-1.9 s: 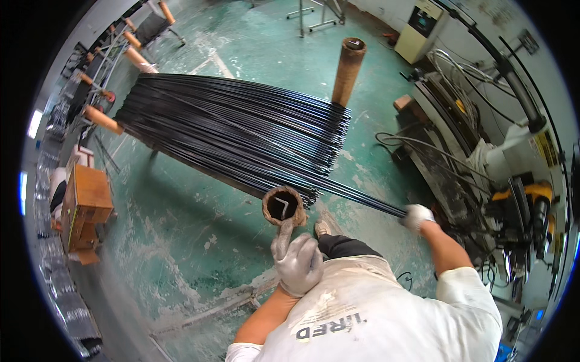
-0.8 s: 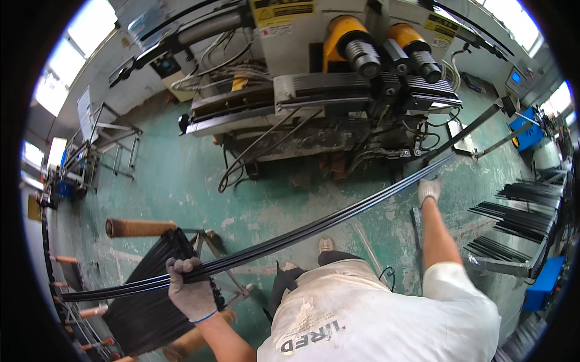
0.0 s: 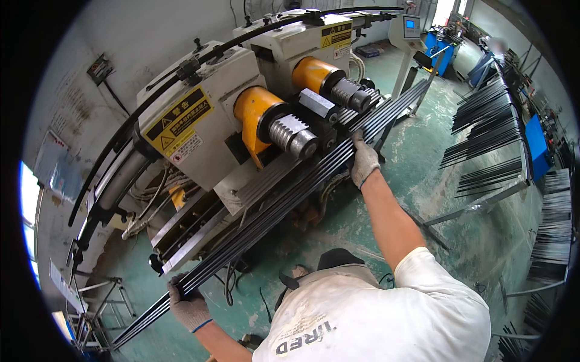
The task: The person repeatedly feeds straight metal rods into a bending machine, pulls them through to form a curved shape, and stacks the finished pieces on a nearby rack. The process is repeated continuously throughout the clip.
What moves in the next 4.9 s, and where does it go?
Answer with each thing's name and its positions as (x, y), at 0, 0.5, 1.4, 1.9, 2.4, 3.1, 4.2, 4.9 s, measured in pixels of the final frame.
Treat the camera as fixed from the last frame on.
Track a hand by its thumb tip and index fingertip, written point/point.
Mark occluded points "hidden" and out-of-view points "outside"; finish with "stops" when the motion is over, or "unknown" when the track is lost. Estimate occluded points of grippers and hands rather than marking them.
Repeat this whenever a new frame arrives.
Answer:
bundle of black metal rods: (299, 187) (273, 172) (276, 171) (262, 166) (209, 219) (182, 244) (222, 213) (272, 180)
left hand: (167, 286)/(173, 278) (187, 249)/(193, 243) (180, 248)/(183, 240) (195, 237)/(200, 228) (155, 293)/(156, 283) (136, 311)/(138, 305) (133, 314)/(136, 305) (234, 268)/(235, 265)
right hand: (357, 130)/(352, 137) (325, 127)/(321, 129) (347, 136)/(341, 137) (343, 167)/(343, 167) (339, 189)/(338, 191) (328, 219)/(329, 222) (316, 227)/(322, 232) (351, 199)/(354, 199)

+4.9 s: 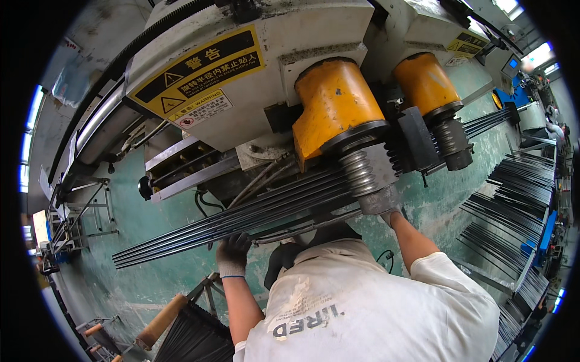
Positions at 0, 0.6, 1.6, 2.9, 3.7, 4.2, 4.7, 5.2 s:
bundle of black metal rods: (313, 192) (313, 192) (320, 171) (425, 181) (419, 176) (419, 175) (413, 174) (414, 174)
left hand: (228, 240)/(230, 236) (221, 244)/(231, 241) (151, 235)/(161, 215) unknown
right hand: (373, 204)/(375, 203) (366, 250)/(368, 257) (421, 158)/(412, 149) (421, 130)/(413, 120) (416, 133)/(410, 124) (418, 132)/(410, 128) (416, 131)/(408, 126) (408, 134)/(401, 125)

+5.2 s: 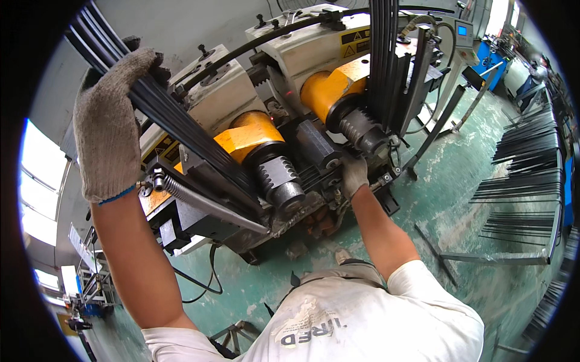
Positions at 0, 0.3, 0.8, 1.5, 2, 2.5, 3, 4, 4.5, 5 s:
bundle of black metal rods: (314, 175) (313, 176) (311, 176) (312, 186) (303, 338) outside hidden hidden hidden hidden
left hand: (145, 78)/(153, 67) (131, 107)/(141, 87) (127, 120)/(135, 98) (132, 128)/(138, 106) outside unknown
right hand: (339, 149)/(335, 144) (337, 167)/(331, 155) (338, 172)/(331, 159) (336, 167)/(333, 156) (314, 238)/(312, 237) outside unknown

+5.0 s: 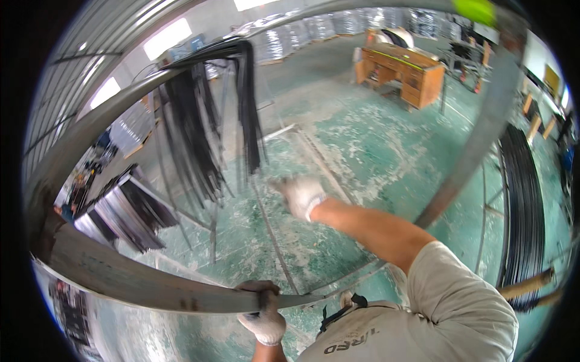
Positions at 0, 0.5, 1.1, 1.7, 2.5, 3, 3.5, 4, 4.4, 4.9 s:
bundle of black metal rods: hidden hidden hidden hidden (526, 241) (528, 244) (535, 252) (524, 324) hidden hidden
left hand: (268, 295)/(263, 287) (351, 317)/(353, 317) (540, 262)/(541, 258) (550, 273)/(553, 271) (550, 275)/(549, 272) (551, 274)/(551, 272) (549, 300)/(551, 297) (532, 304)/(531, 308) unknown
right hand: (284, 200)/(273, 181) (441, 314)/(443, 307) (501, 319)/(502, 319) (515, 287)/(525, 287) (511, 286)/(511, 285) (516, 286)/(512, 284) (524, 309)/(520, 315) unknown

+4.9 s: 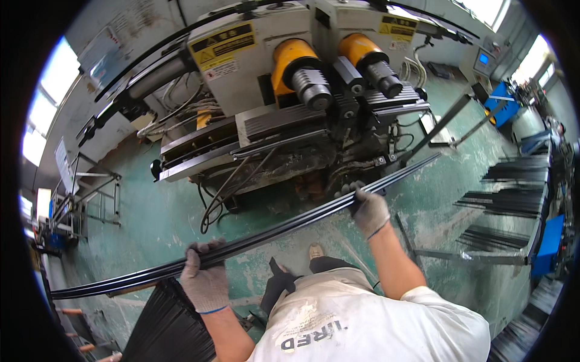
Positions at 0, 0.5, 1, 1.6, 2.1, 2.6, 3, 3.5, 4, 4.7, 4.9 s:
bundle of black metal rods: (276, 230) (300, 153) (291, 118) (288, 110) (286, 116) (250, 95) (181, 118) (165, 135) (197, 124) (277, 109) (277, 109)
left hand: (182, 255)/(185, 247) (145, 198)/(154, 195) (177, 158)/(184, 154) (163, 157)/(170, 153) (181, 151)/(188, 145) (187, 150)/(195, 146) (140, 175)/(146, 170) (117, 192)/(118, 185) (112, 196)/(118, 189) (227, 200)/(225, 194) (225, 198)/(221, 190)
right hand: (360, 190)/(357, 182) (389, 128)/(381, 127) (360, 104)/(355, 104) (363, 99)/(353, 102) (374, 126)/(368, 127) (355, 156)/(356, 156) (347, 176)/(346, 178) (339, 211)/(341, 212) (308, 203)/(311, 209) (351, 181)/(354, 186) (358, 178)/(353, 182)

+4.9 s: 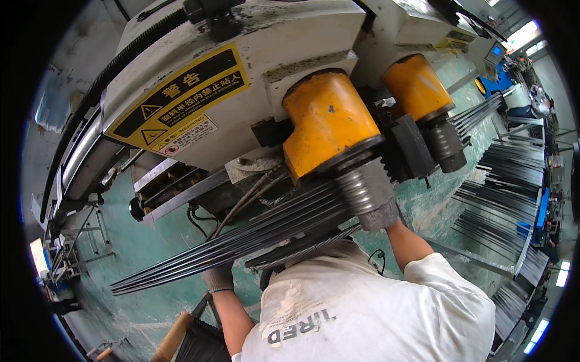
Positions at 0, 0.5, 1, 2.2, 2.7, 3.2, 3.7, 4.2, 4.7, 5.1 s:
bundle of black metal rods: (313, 208) (313, 208) (324, 202) (419, 188) (417, 189) (417, 191) (414, 191) (409, 186) stops
left hand: (233, 253)/(225, 244) (205, 245)/(214, 238) (159, 272)/(163, 250) unknown
right hand: (365, 194)/(359, 197) (371, 239)/(373, 241) (409, 171)/(403, 161) (405, 138)/(400, 126) (405, 139)/(403, 128) (405, 139)/(402, 126) (402, 139)/(398, 126) (391, 140)/(385, 133) (387, 142)/(383, 133) (375, 146)/(372, 135)

